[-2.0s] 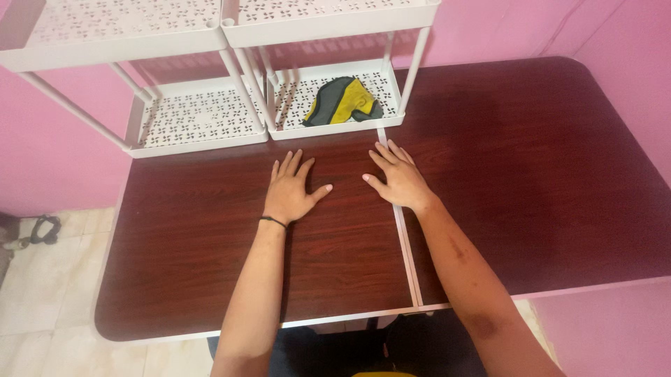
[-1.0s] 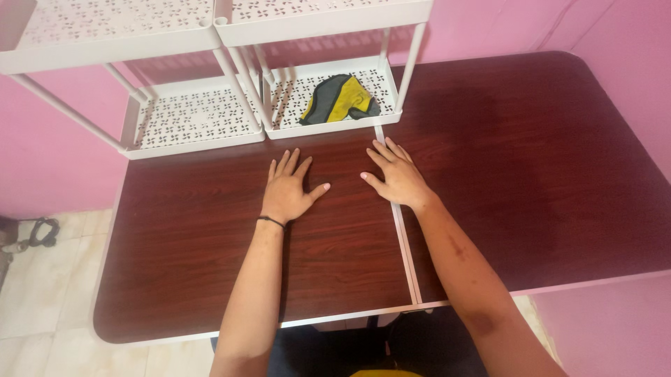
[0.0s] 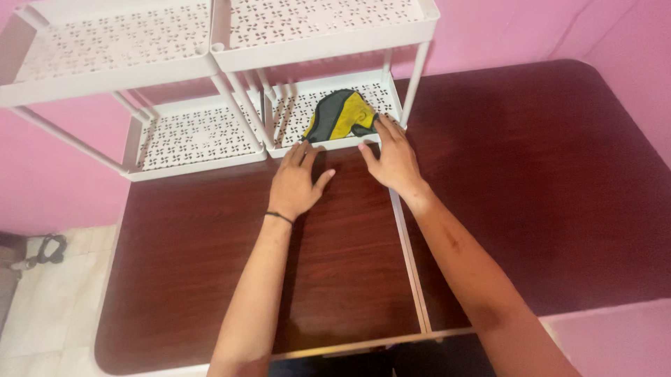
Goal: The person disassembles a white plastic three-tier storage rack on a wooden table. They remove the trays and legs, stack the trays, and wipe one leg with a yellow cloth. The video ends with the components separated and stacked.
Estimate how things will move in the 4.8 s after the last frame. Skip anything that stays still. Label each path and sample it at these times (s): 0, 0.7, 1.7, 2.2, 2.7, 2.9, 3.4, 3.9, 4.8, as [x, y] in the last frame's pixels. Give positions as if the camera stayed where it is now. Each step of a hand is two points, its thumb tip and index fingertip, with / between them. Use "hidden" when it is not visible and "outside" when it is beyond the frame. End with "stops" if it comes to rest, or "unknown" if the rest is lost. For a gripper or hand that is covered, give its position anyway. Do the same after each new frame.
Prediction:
yellow and grey cloth: [341, 115] [350, 113] [381, 222] [366, 216] [456, 185] [499, 183] [565, 197] stops
left hand: [331, 173]/[319, 148] [344, 142]/[328, 121] [344, 207]/[343, 203] [338, 212]/[333, 199] [420, 199]/[416, 167] [447, 199]/[466, 166] [488, 223]/[483, 183] [277, 120]/[254, 113] [256, 108]/[245, 110]
right hand: [363, 145]/[377, 121] [369, 135]/[366, 116] [392, 202]/[401, 203] [376, 227]/[383, 191] [446, 171]/[459, 161] [494, 162]/[497, 160] [519, 192]/[539, 163] [444, 123]/[476, 92] [421, 79]/[426, 68]

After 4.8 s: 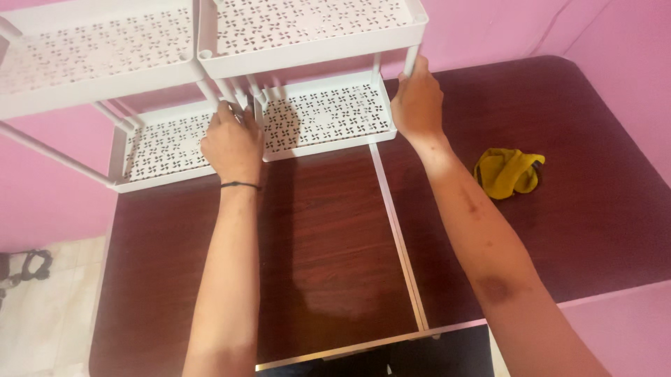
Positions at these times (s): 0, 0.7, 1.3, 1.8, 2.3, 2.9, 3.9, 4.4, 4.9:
white rack base tray with legs: [325, 115] [364, 158] [375, 198] [382, 208] [380, 232] [375, 231] [413, 237] [492, 143] [509, 141]
white perforated tray: [309, 26] [367, 76] [381, 118] [394, 51] [361, 87] [362, 115] [363, 129] [351, 127] [363, 129]
white plastic leg: [376, 67] [418, 104] [434, 110] [450, 115] [438, 150] [434, 166] [443, 170] [425, 110] [427, 106]
white plastic leg: [407, 79] [469, 128] [488, 194] [521, 170] [492, 161] hidden [494, 144] [456, 50] [458, 45]
left hand: [245, 110]/[235, 113] [280, 155]/[268, 158] [310, 152]/[248, 117] [250, 92]/[234, 57] [264, 72]/[240, 74] [290, 92]/[267, 98] [279, 108]/[266, 117] [331, 141]/[314, 152] [347, 153]/[331, 167]
right hand: [403, 75]/[408, 63] [461, 112]/[466, 104] [509, 137]/[474, 132] [518, 66]/[489, 81] [462, 42]/[450, 74] [438, 67]/[436, 97] [277, 238]/[292, 170] [361, 174]/[356, 159] [350, 178]/[367, 165]

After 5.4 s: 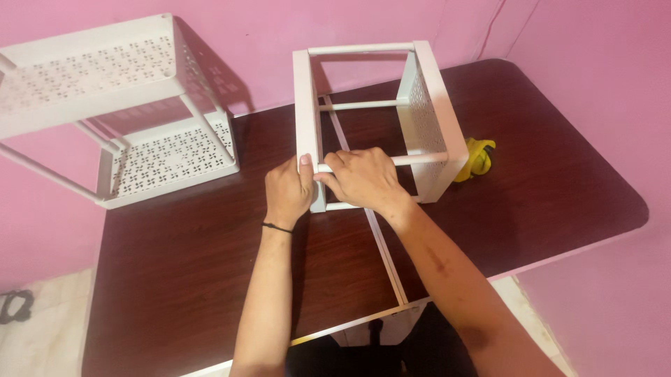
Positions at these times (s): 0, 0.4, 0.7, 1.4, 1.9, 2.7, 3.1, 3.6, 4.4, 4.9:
white rack base tray with legs: [431, 120] [429, 115] [433, 114] [393, 160] [380, 146] [367, 164] [359, 238] [354, 231] stops
white perforated tray: [307, 124] [304, 121] [308, 119] [331, 73] [367, 52] [367, 47] [347, 88] [333, 118] stops
white plastic leg: [362, 105] [355, 102] [359, 99] [315, 95] [283, 92] [264, 93] [255, 205] [256, 203] hidden hidden
white plastic leg: [362, 48] [353, 46] [357, 42] hidden hidden [320, 103] [273, 194] [275, 193] hidden hidden
left hand: [307, 155]/[308, 169] [304, 156]/[304, 166] [329, 194]/[301, 173] [342, 175]/[312, 141] [382, 151]/[401, 121] [281, 95]/[239, 63] [268, 84]/[240, 68] [276, 108]/[245, 103] [305, 106]/[248, 100] [304, 105]/[247, 94]
right hand: [316, 178]/[338, 167] [311, 177]/[342, 165] [312, 169]/[347, 158] [418, 94]/[422, 116] [470, 75]/[478, 64] [458, 97]/[433, 121] [437, 62]/[424, 91] [401, 76]/[396, 95] [395, 71]/[393, 100] [390, 78]/[391, 102]

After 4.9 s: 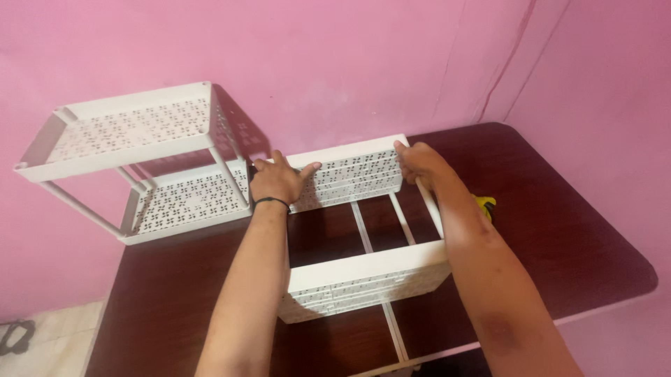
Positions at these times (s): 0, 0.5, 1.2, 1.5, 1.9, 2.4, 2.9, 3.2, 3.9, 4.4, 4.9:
white rack base tray with legs: [365, 281] [367, 282] [418, 248] [451, 211] [453, 217] [449, 209] [424, 226] [412, 214] [402, 209] [382, 219] [382, 218]
white perforated tray: [344, 173] [344, 171] [326, 177] [334, 173] [336, 181] [325, 187] [315, 176] [287, 202] [299, 212] [288, 213] [288, 213]
white plastic leg: hidden hidden [325, 247] [364, 234] [366, 245] [381, 249] [425, 210] [462, 209] [464, 225] [412, 241] [394, 243]
white plastic leg: hidden hidden [328, 279] [361, 278] [360, 282] [347, 280] [347, 246] [365, 234] [375, 224] [325, 217] [316, 209]
left hand: [320, 162]/[270, 150] [321, 163]/[271, 154] [307, 195]/[285, 195] [326, 187]/[300, 209] [311, 196]/[303, 217] [301, 199]/[304, 222] [283, 179]/[285, 195] [303, 201]/[298, 212] [337, 241]/[329, 243] [374, 272]/[367, 252] [369, 269]/[362, 254]
right hand: [397, 141]/[397, 162] [395, 139]/[405, 171] [333, 172]/[356, 164] [307, 231]/[314, 237] [302, 231]/[315, 244] [300, 235]/[329, 256] [391, 174]/[396, 200] [467, 171]/[463, 201] [490, 184]/[474, 206] [415, 235]/[396, 236] [395, 242]/[384, 235]

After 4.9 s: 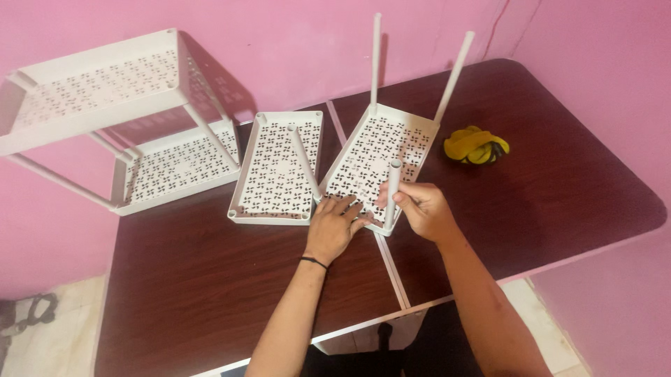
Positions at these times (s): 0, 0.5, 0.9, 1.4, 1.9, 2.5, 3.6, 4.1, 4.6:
white plastic leg: [392, 194] [395, 183] [392, 194] [393, 187] [395, 192] [417, 121] [383, 186] [361, 151] [361, 151]
left hand: [368, 222]/[360, 207] [372, 220]/[371, 216] [375, 229]/[368, 221] [377, 230]/[367, 220] [376, 229]/[367, 223] [378, 228]/[368, 221] [344, 208]/[313, 188] [334, 202]/[307, 184] [325, 206]/[313, 193]
right hand: [393, 193]/[382, 186] [394, 185]/[397, 170] [395, 194]/[384, 183] [390, 186]/[400, 165] [395, 192]/[398, 172] [422, 107]/[417, 101] [392, 148]/[401, 136] [312, 183]/[314, 167] [305, 184]/[310, 171]

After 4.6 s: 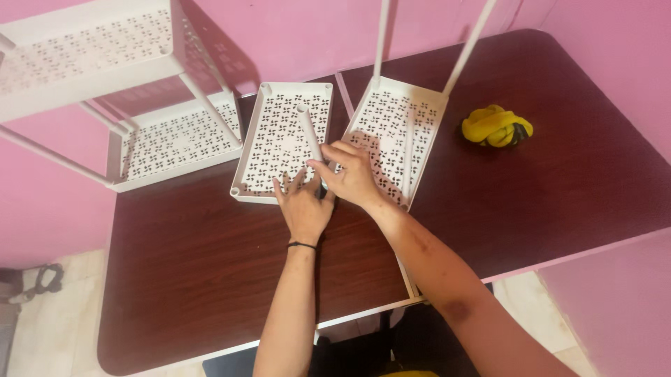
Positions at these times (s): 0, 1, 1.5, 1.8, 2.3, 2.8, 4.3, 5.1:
white rack base tray with legs: [393, 141] [389, 137] [383, 143] [385, 143] [390, 150] stops
white plastic leg: [312, 143] [314, 151] [313, 153] [315, 153] [316, 149] [310, 155] [304, 155] [364, 145]
left hand: [332, 189]/[320, 174] [336, 188]/[323, 185] [333, 188]/[323, 185] [330, 181]/[320, 185] [332, 182]/[322, 184] [331, 184]/[326, 181] [327, 187]/[321, 188] [329, 177]/[321, 163]
right hand: [311, 165]/[316, 151] [318, 166]/[313, 148] [316, 175]/[308, 163] [317, 176]/[308, 162] [313, 169]/[314, 149] [311, 178]/[305, 160] [311, 181]/[311, 165] [353, 145]/[370, 125]

